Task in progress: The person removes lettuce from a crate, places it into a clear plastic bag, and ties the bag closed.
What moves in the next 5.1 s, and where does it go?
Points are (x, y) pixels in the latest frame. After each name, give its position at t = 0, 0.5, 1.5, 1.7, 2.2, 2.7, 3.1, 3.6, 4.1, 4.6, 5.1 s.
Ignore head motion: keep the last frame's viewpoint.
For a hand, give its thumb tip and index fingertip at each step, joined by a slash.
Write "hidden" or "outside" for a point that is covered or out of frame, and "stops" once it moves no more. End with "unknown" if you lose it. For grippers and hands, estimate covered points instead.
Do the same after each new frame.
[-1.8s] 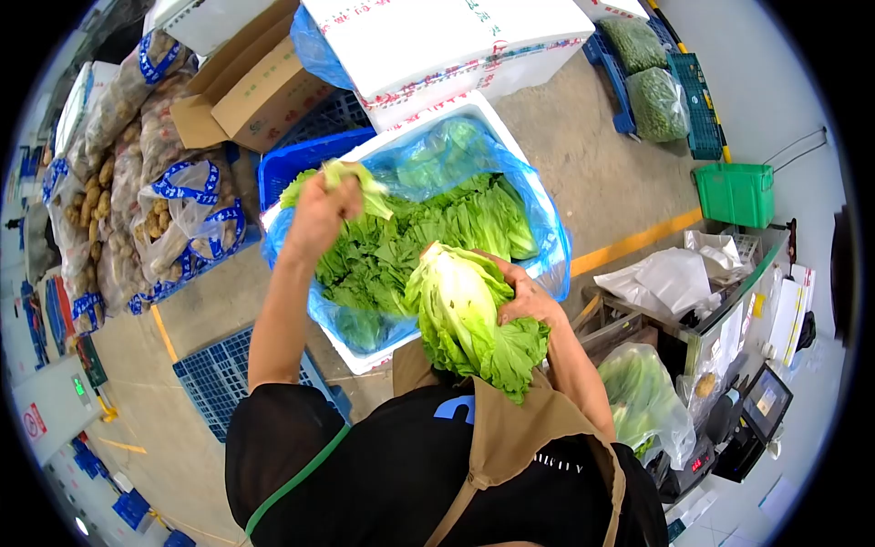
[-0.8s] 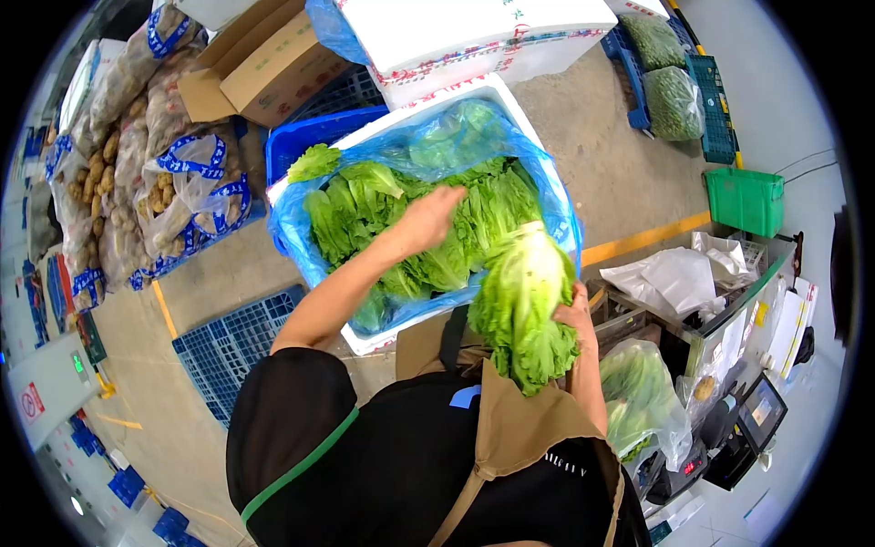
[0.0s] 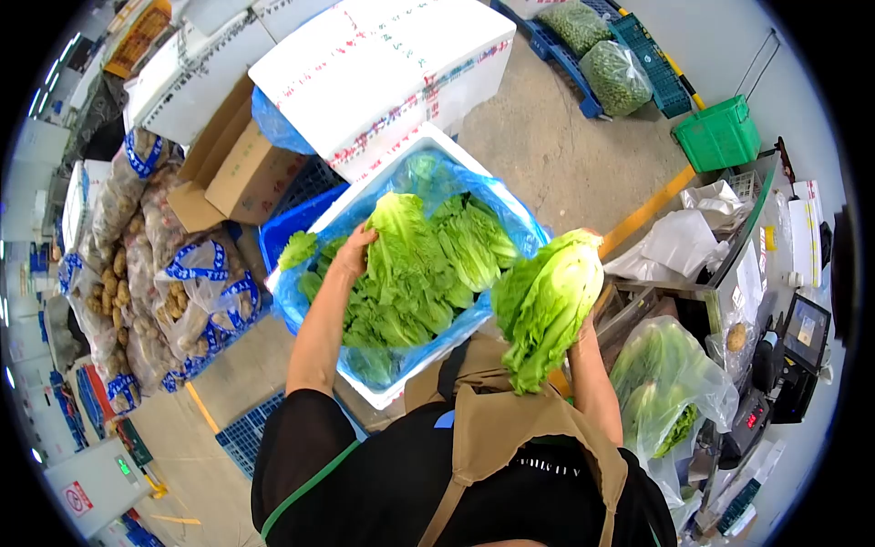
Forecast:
green lettuce head: (550, 304) (551, 298) (665, 482) (671, 473) (666, 440) (669, 436) (673, 423) (669, 420) (669, 420) hidden hidden
green lettuce head: (402, 250) (531, 249) (680, 430) (687, 435) (667, 415) (671, 430) (674, 423) (674, 423) (674, 423) hidden hidden
large clear plastic bag: (667, 392) (667, 392) (667, 392) (667, 392) (667, 392) (667, 392) (676, 429) (663, 397) stops
left hand: (379, 231)/(392, 212) (544, 207)/(567, 222) (717, 426)/(705, 426) (718, 456)/(709, 448) (672, 445)/(674, 457) (680, 444)/(690, 452) (704, 392)/(715, 394) (700, 433)/(709, 428) (537, 307)/(541, 293) (398, 277)/(397, 267) (477, 327)/(492, 319)
right hand: (579, 280)/(548, 259) (573, 278)/(557, 262) (668, 489)/(678, 464) (663, 489)/(671, 463) (665, 458)/(660, 445) (650, 459)/(650, 458) (656, 438)/(683, 429) (670, 458)/(688, 448) (634, 414)/(636, 409) (581, 395)/(582, 373) (492, 315)/(472, 297)

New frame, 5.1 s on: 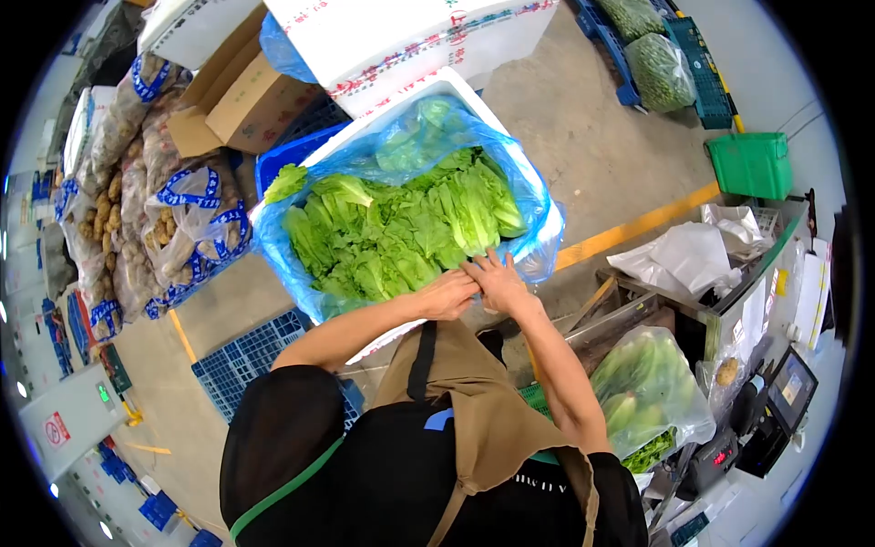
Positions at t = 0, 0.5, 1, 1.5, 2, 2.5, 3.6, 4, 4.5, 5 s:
green lettuce head: (469, 212) (469, 212) (469, 196) (465, 215) (486, 256) (474, 313) (510, 328) (541, 333) (549, 291) (658, 405)
green lettuce head: hidden hidden hidden hidden hidden (420, 183) (420, 183) (465, 200) (645, 271) (724, 441)
left hand: (463, 296)/(481, 290) (481, 253)/(498, 248) (456, 224)/(474, 208) (435, 165)/(461, 146) (466, 181)/(497, 184) (482, 263)/(489, 255) (432, 232)/(451, 225) (453, 252)/(476, 235) (475, 168)/(501, 147) (760, 377)/(756, 348)
right hand: (482, 287)/(464, 262) (515, 314)/(512, 308) (541, 297)/(539, 286) (473, 257)/(518, 157) (481, 288)/(512, 217) (526, 315)/(492, 271) (530, 287)/(508, 285) (561, 298)/(536, 285) (584, 235)/(548, 219) (675, 396)/(694, 338)

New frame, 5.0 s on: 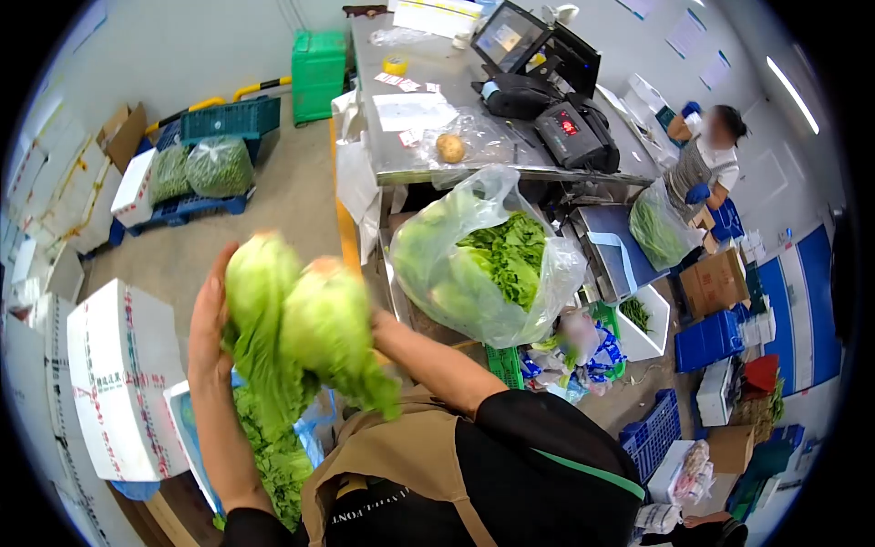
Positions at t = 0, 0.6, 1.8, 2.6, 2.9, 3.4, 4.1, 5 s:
green lettuce head: (335, 332) (595, 250) (548, 229) hidden hidden hidden hidden hidden
green lettuce head: (265, 317) (588, 192) (544, 175) hidden hidden hidden hidden hidden
green lettuce head: hidden hidden hidden (299, 466) (299, 466) (296, 472) (265, 460) (277, 402)
green lettuce head: hidden hidden hidden hidden hidden hidden (249, 512) (263, 500)
large clear plastic bag: (485, 260) (478, 260) (519, 234) (445, 263) (427, 278) (353, 332) stops
left hand: (215, 278)/(238, 248) (461, 202)/(462, 197) (480, 175)/(501, 174) (286, 377)/(276, 370) (316, 463)/(308, 443) (298, 476)/(290, 452) (198, 471)/(198, 449) (290, 506)/(262, 482)
right hand: (309, 326)/(287, 286) (598, 266)/(582, 225) (431, 240)/(429, 229) (446, 249)/(438, 233) (457, 229)/(463, 215) (307, 368)/(287, 353) (230, 465)/(231, 458) (258, 407)/(256, 395)

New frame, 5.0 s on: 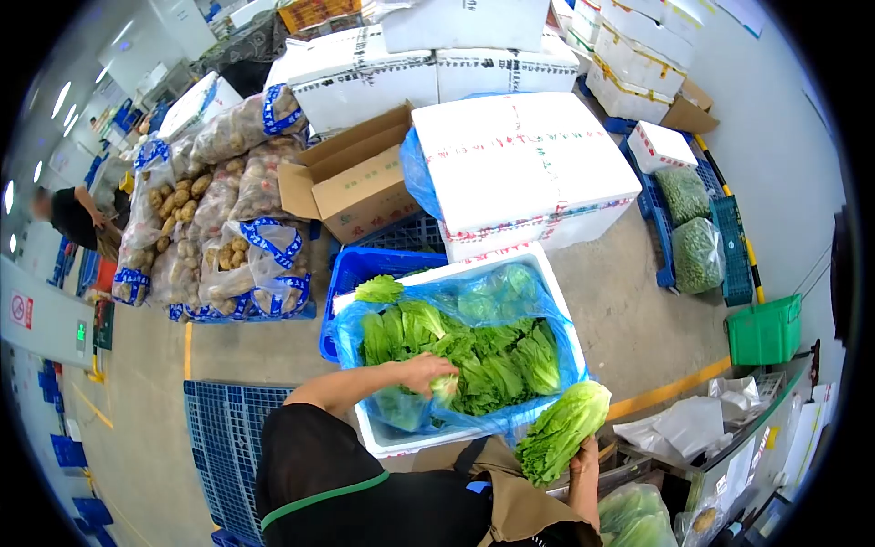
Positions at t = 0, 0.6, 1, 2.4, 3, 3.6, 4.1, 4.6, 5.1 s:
green lettuce head: (563, 431) (550, 415) (564, 435) (544, 429) outside outside outside stops
green lettuce head: (443, 380) (492, 367) (501, 420) (500, 408) outside outside outside outside outside
large clear plastic bag: (636, 518) (636, 518) (636, 518) (636, 518) (636, 518) outside outside outside outside
left hand: (428, 400)/(458, 373) (500, 333)/(502, 308) (525, 367)/(531, 362) (372, 255)/(367, 254) (647, 458)/(653, 448) outside outside outside (651, 500)/(648, 492)
right hand: (581, 438)/(574, 410) (570, 397)/(561, 366) (571, 402)/(549, 389) (569, 409)/(545, 383) outside unknown

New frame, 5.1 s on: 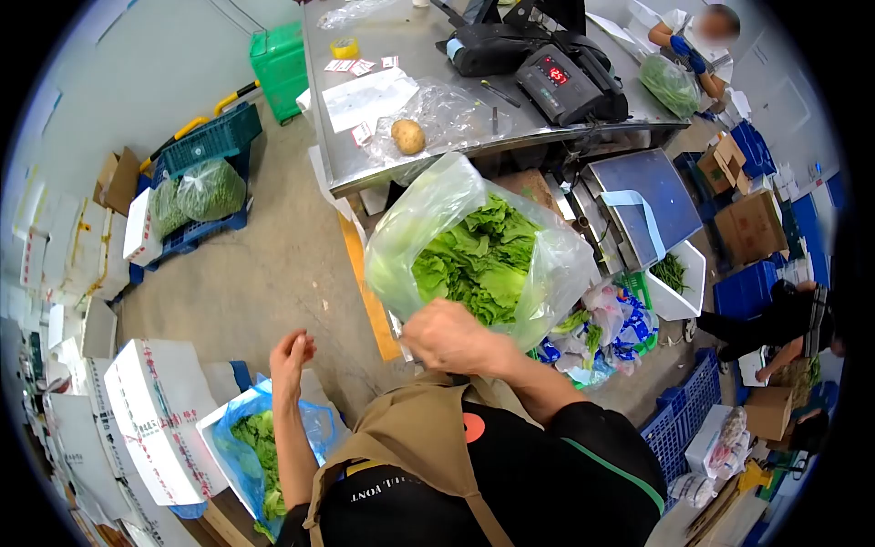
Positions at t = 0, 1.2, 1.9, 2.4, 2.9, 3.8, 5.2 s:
left hand: (302, 336)/(305, 331) (256, 437)/(256, 431) (465, 196)/(447, 183) (397, 118)/(403, 130) (394, 145)/(402, 162) (421, 188)/(415, 186) (348, 513)/(337, 498)
right hand: (419, 341)/(420, 342) (269, 446)/(256, 437) (589, 259)/(591, 252) (652, 213)/(655, 219) (629, 209)/(631, 210) (465, 222)/(461, 212) (334, 500)/(333, 498)

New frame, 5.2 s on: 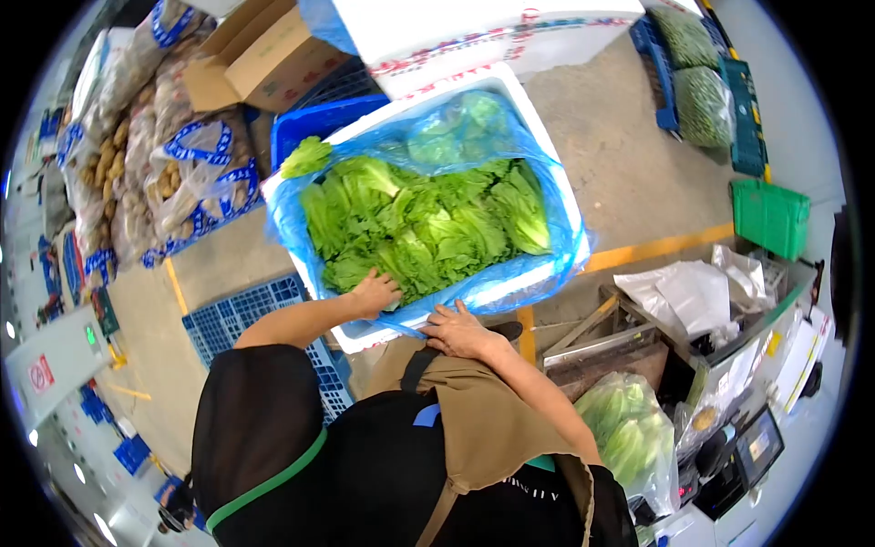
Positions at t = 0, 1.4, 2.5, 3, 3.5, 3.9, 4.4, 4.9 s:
green lettuce head: (366, 275) (546, 354) (624, 524) (573, 525) (579, 520) (588, 500) (593, 487) (600, 501)
green lettuce head: (521, 209) (530, 220) (689, 527) (621, 519) (619, 493) (617, 488) (618, 501) (618, 498)
left hand: (379, 309)/(399, 292) (517, 237)/(551, 202) (717, 545)/(713, 532) (598, 544)/(599, 530) (595, 507)/(593, 516) (603, 491)/(604, 506) (592, 507)/(610, 510) (603, 496)/(619, 505)
right hand: (432, 343)/(426, 328) (562, 375)/(567, 338) (623, 538)/(646, 515) (572, 539)/(568, 533) (576, 532)/(580, 521) (585, 517)/(588, 498) (591, 492)/(583, 484) (616, 503)/(617, 510)

